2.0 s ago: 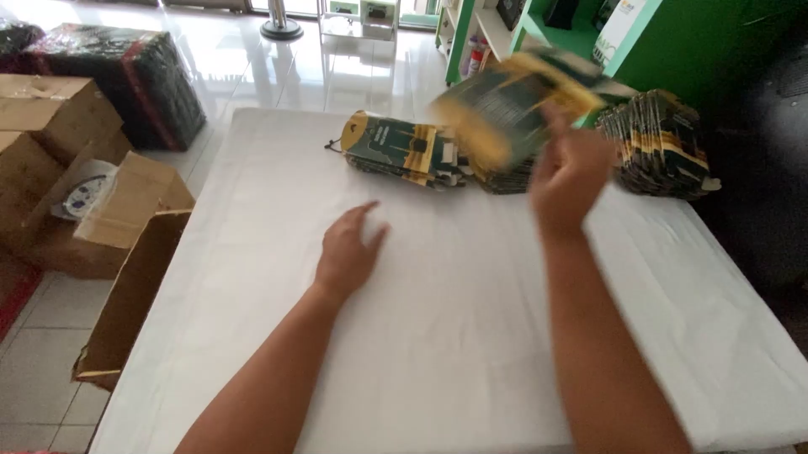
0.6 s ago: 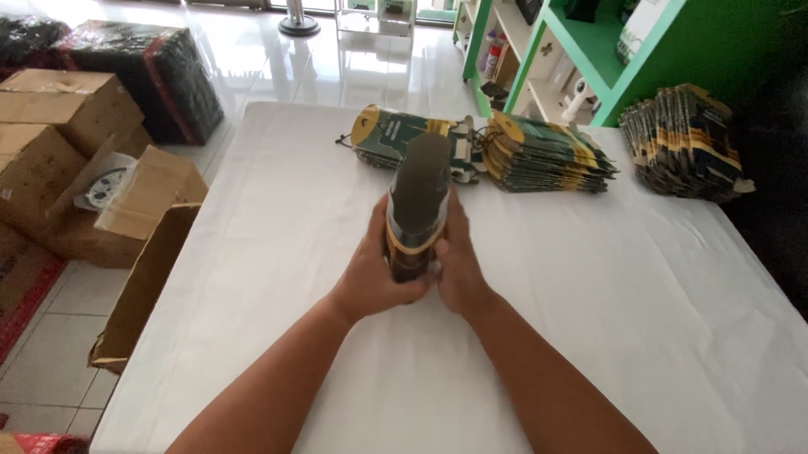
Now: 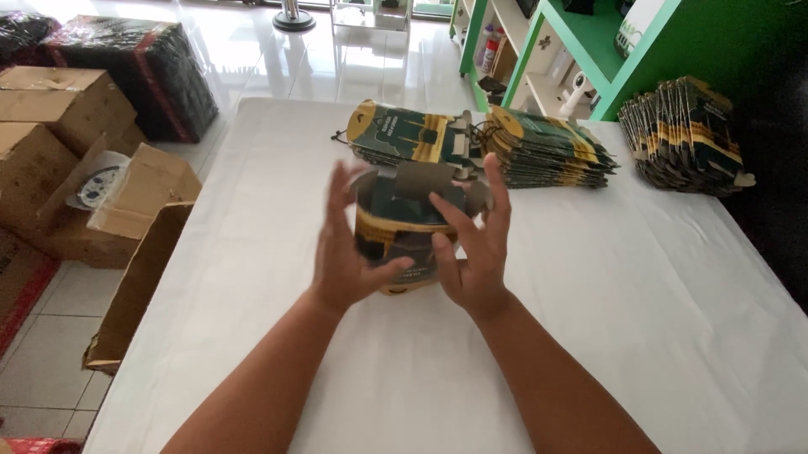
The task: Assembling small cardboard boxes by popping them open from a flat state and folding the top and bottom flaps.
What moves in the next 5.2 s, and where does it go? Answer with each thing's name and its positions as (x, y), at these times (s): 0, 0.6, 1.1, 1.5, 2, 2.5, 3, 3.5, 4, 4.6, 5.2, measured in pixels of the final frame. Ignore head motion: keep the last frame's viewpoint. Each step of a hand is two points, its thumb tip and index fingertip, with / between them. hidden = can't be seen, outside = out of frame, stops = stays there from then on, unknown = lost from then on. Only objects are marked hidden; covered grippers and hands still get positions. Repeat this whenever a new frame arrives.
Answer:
green and yellow cardboard box: (410, 230) (410, 238) (402, 230) (408, 231) (415, 227) (413, 229) (402, 228) (431, 213) (411, 231) (407, 230) (401, 223)
left hand: (420, 261)/(340, 162) (378, 232)/(390, 222) (364, 213)/(374, 191) (409, 259)/(416, 222) (408, 253)/(410, 235) (408, 250)/(410, 237) (379, 224)/(348, 160) (416, 251)/(416, 226) (408, 257)/(418, 230) (404, 252)/(406, 241) (415, 261)/(382, 227)
right hand: (439, 233)/(431, 201) (433, 238)/(418, 223) (434, 254)/(439, 205) (418, 267)/(432, 230) (422, 246)/(427, 232) (414, 249)/(434, 238) (405, 254)/(448, 233) (446, 209)/(434, 196) (417, 251)/(425, 230) (417, 251)/(411, 242) (419, 270)/(414, 233)

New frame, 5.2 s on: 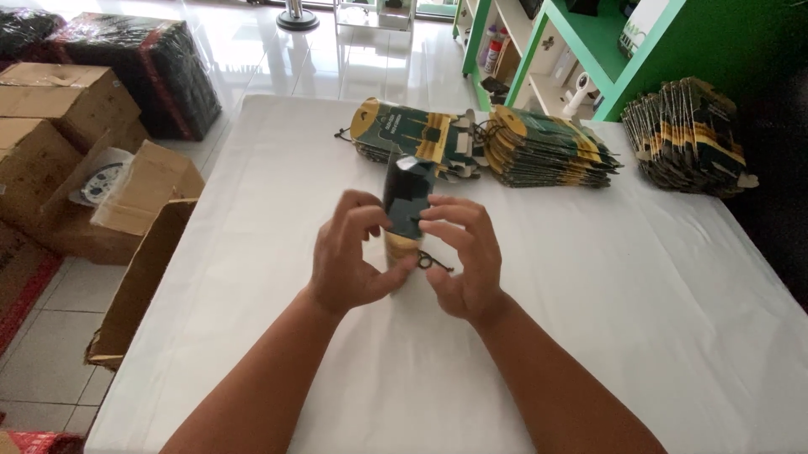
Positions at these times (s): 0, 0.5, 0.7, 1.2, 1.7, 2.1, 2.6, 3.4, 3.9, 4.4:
green and yellow cardboard box: (405, 219) (421, 214) (427, 221) (419, 224) (420, 225) (420, 225) (420, 224) (414, 213) (410, 214) (394, 200)
left hand: (419, 257)/(386, 224) (402, 227)/(388, 206) (406, 233)/(403, 216) (410, 244)/(383, 231) (412, 249)/(387, 238) (413, 248)/(388, 237) (419, 250)/(396, 220) (401, 223)/(401, 197) (425, 256)/(420, 217) (416, 228)/(398, 208)
right hand: (423, 267)/(419, 230) (455, 222)/(453, 203) (420, 228)/(435, 223) (418, 223)/(426, 227) (414, 237)/(433, 244) (415, 235)/(433, 246) (416, 233)/(432, 245) (433, 220)/(425, 196) (425, 224)/(425, 207) (421, 231)/(420, 203)

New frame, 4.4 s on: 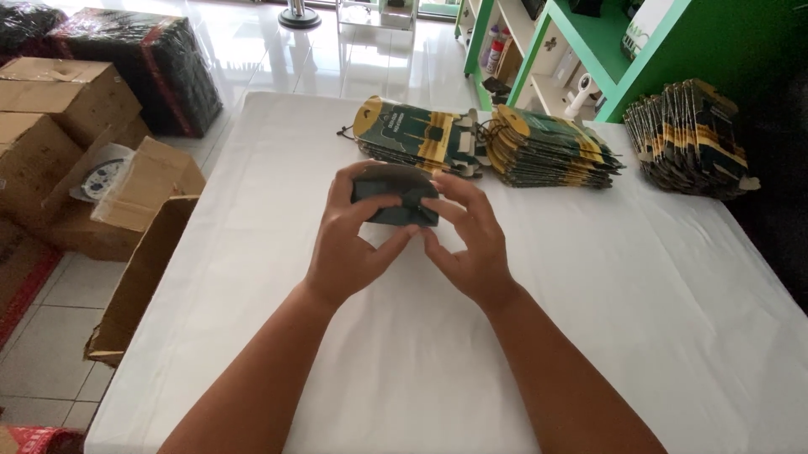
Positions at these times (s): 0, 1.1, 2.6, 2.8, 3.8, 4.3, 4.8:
green and yellow cardboard box: (395, 198) (407, 198) (419, 218) (420, 217) (422, 217) (420, 216) (410, 214)
left hand: (418, 225)/(399, 206) (392, 202)/(378, 167) (428, 264)/(423, 225) (428, 263)/(417, 224) (431, 261)/(412, 223) (435, 263)/(410, 220) (415, 239)/(389, 170)
right hand: (422, 229)/(422, 201) (431, 213)/(437, 193) (444, 224)/(435, 192) (427, 228)/(432, 190) (426, 219)/(436, 192) (423, 231)/(443, 179) (424, 235)/(445, 185)

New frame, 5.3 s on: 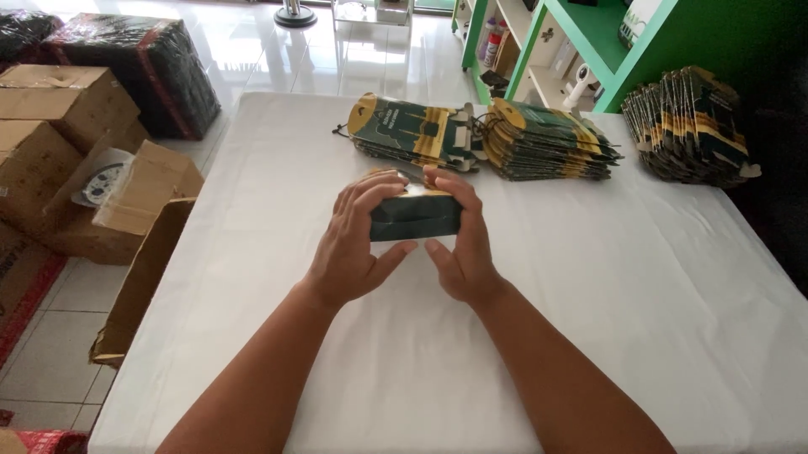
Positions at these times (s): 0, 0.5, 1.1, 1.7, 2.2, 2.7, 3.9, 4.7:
green and yellow cardboard box: (414, 211) (414, 209) (420, 162) (402, 208) (406, 210) (408, 215) stops
left hand: (423, 243)/(401, 190) (424, 246)/(401, 204) (379, 195)/(351, 168) (444, 259)/(374, 152) (423, 245)/(378, 159) (422, 253)/(394, 170) (390, 212)/(377, 198) (386, 211)/(376, 174)
right hand: (427, 234)/(436, 183) (431, 237)/(440, 202) (448, 191)/(487, 160) (441, 209)/(435, 169) (488, 189)/(487, 185) (442, 242)/(428, 221) (431, 207)/(442, 189) (422, 219)/(438, 178)

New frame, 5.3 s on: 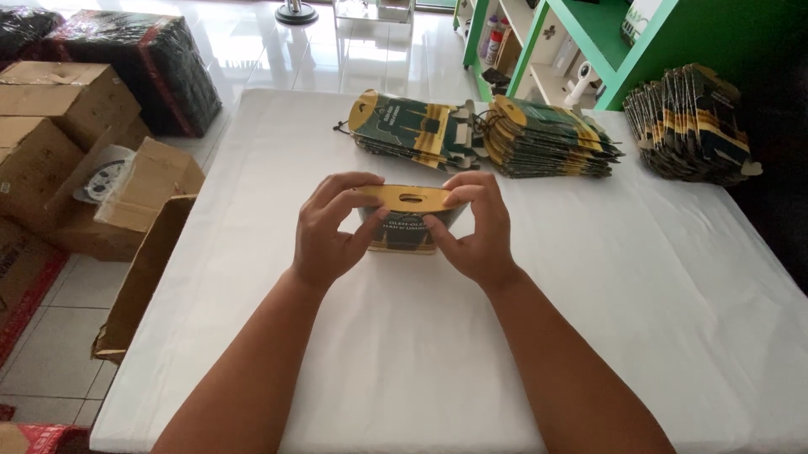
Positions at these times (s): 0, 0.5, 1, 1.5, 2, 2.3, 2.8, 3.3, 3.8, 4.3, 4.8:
green and yellow cardboard box: (407, 218) (406, 219) (411, 217) (416, 207) (147, 157) (97, 232) hidden hidden hidden hidden hidden
green and yellow cardboard box: (550, 121) (550, 121) (550, 121) (550, 121) (550, 121) (550, 121) (550, 121) (550, 121) (546, 129) (543, 91) (385, 185)
left hand: (385, 205)/(382, 202) (390, 204)/(388, 191) (400, 205)/(404, 193) (418, 235)/(357, 146) (114, 179)/(136, 177) (50, 224)/(4, 245) (322, 171)/(307, 145) (405, 247)/(404, 220) (404, 245)/(402, 221) (393, 222)/(386, 187) (362, 189)/(358, 168)
right hand: (425, 217)/(449, 201) (422, 212)/(438, 200) (421, 213)/(424, 190) (446, 211)/(474, 181) (416, 231)/(445, 165) (418, 239)/(433, 180) (410, 241)/(419, 220) (460, 175)/(464, 177) (549, 157)/(546, 145) (575, 132)/(555, 108) (424, 222)/(449, 160)

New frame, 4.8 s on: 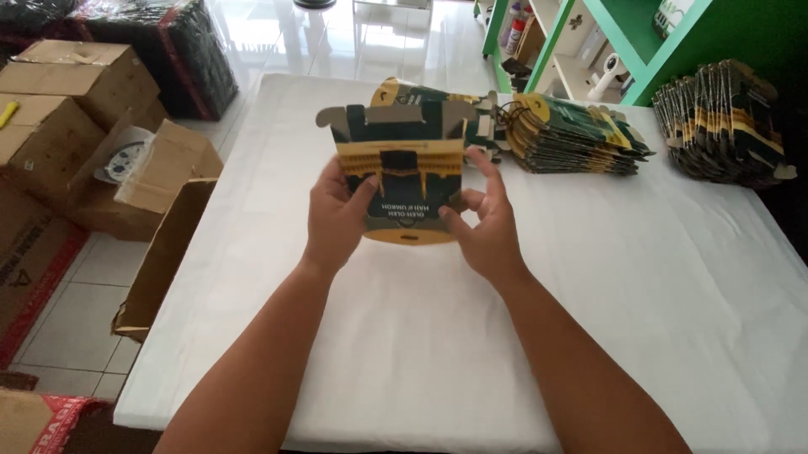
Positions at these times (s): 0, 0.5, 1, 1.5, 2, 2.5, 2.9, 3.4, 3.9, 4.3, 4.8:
green and yellow cardboard box: (403, 175) (423, 194) (413, 196) (424, 202) (428, 211) (426, 216) (424, 210) (427, 200) (434, 200) (436, 204) (436, 196)
left hand: (380, 179)/(376, 158) (424, 215)/(385, 143) (440, 225)/(371, 141) (453, 238)/(377, 148) (398, 218)/(409, 204) (386, 214)/(402, 206) (388, 201)/(399, 187) (405, 220)/(424, 195) (417, 227)/(423, 204) (420, 230)/(425, 214) (396, 207)/(355, 140)
right hand: (440, 214)/(468, 152) (438, 213)/(457, 157) (439, 219)/(447, 159) (432, 226)/(440, 182) (445, 218)/(432, 200) (460, 215)/(449, 205) (468, 220)/(444, 193) (430, 242)/(449, 198) (437, 227)/(446, 210) (429, 228)/(443, 216) (425, 229)/(466, 198)

